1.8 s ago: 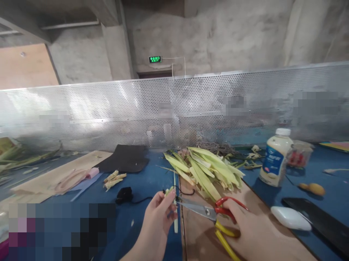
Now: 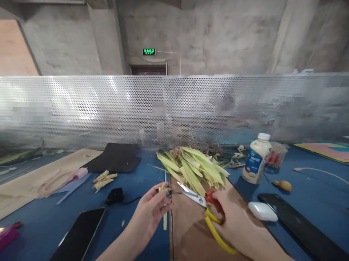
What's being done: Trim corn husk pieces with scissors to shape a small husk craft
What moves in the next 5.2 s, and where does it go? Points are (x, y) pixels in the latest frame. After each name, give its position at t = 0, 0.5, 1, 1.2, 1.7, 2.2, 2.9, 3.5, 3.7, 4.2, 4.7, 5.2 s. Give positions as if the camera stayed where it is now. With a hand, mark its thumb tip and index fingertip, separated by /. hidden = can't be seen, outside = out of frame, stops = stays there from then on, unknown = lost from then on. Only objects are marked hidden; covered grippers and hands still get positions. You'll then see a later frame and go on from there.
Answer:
scissors with red and yellow handles: (206, 204) (205, 201) (208, 194) (208, 196) (203, 205) (205, 205) (206, 207) stops
small green corn husk craft: (165, 190) (165, 197) (172, 201) (171, 200) (168, 193) stops
left hand: (167, 190)/(167, 184) (166, 188)/(169, 189) (171, 194)/(172, 193) (171, 193)/(170, 194) (168, 190)/(168, 191) (168, 190)/(167, 190) (169, 191)/(168, 189) (170, 193)/(169, 190) stops
right hand: (213, 216)/(211, 205) (212, 212)/(212, 206) (214, 202)/(212, 192) (212, 204)/(211, 193) (211, 213)/(208, 203) (214, 214)/(210, 200) (214, 215)/(211, 203) (214, 216)/(211, 204) (215, 215)/(211, 202) (216, 215)/(212, 200) (215, 216)/(212, 204) (214, 217)/(212, 204)

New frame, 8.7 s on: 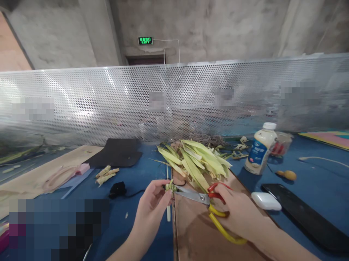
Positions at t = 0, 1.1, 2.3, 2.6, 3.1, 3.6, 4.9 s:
small green corn husk craft: (171, 188) (172, 188) (174, 189) (173, 189) (161, 180) (177, 198) (180, 199)
left hand: (172, 189)/(171, 185) (172, 189)/(172, 185) (175, 191)/(174, 187) (172, 190)/(171, 186) (157, 181)/(158, 176) (172, 203)/(176, 191) (175, 206)/(179, 193)
right hand: (215, 209)/(215, 197) (217, 209)/(213, 196) (216, 208)/(214, 198) (217, 205)/(215, 193) (215, 199)/(216, 188) (212, 207)/(210, 191) (211, 206)/(211, 193)

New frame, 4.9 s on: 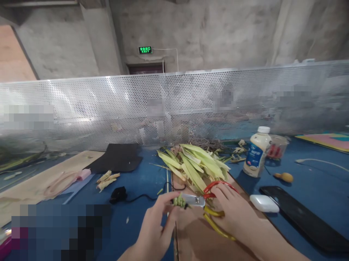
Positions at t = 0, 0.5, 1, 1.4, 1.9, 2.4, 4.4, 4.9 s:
scissors with red and yellow handles: (205, 202) (209, 192) (213, 192) (213, 197) (211, 205) (213, 212) hidden (208, 216)
small green corn husk craft: (179, 202) (164, 184) (183, 201) (193, 218) (193, 219) (192, 217) (176, 194) (176, 194)
left hand: (174, 209)/(178, 196) (162, 185)/(162, 180) (183, 201)/(182, 197) (190, 217)/(196, 201) (190, 219)/(196, 201) (194, 232)/(194, 201) (177, 197)/(178, 194) (177, 197)/(176, 194)
right hand: (211, 209)/(210, 196) (216, 199)/(215, 193) (208, 200)/(207, 198) (207, 200)/(201, 194) (199, 209)/(197, 206) (201, 219)/(205, 205) unknown

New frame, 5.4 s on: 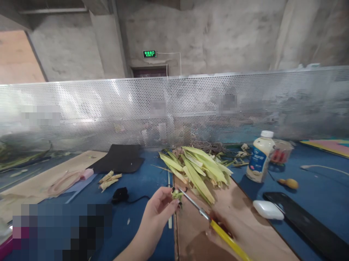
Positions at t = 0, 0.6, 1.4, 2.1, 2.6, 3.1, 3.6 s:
right hand: (213, 221)/(209, 216) (214, 223)/(211, 219) (206, 203)/(206, 203) (218, 230)/(211, 221) (215, 218)/(211, 223) (206, 206)/(206, 211) (214, 234)/(209, 227)

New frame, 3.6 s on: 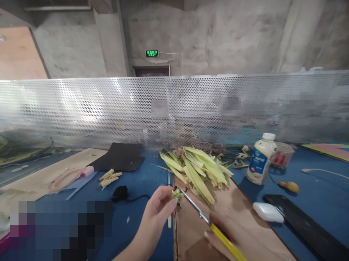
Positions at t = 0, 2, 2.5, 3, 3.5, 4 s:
right hand: (214, 235)/(209, 227) (208, 197)/(205, 195) (206, 197)/(205, 195) (205, 190)/(203, 188) (205, 193)/(201, 188) (206, 194)/(204, 188)

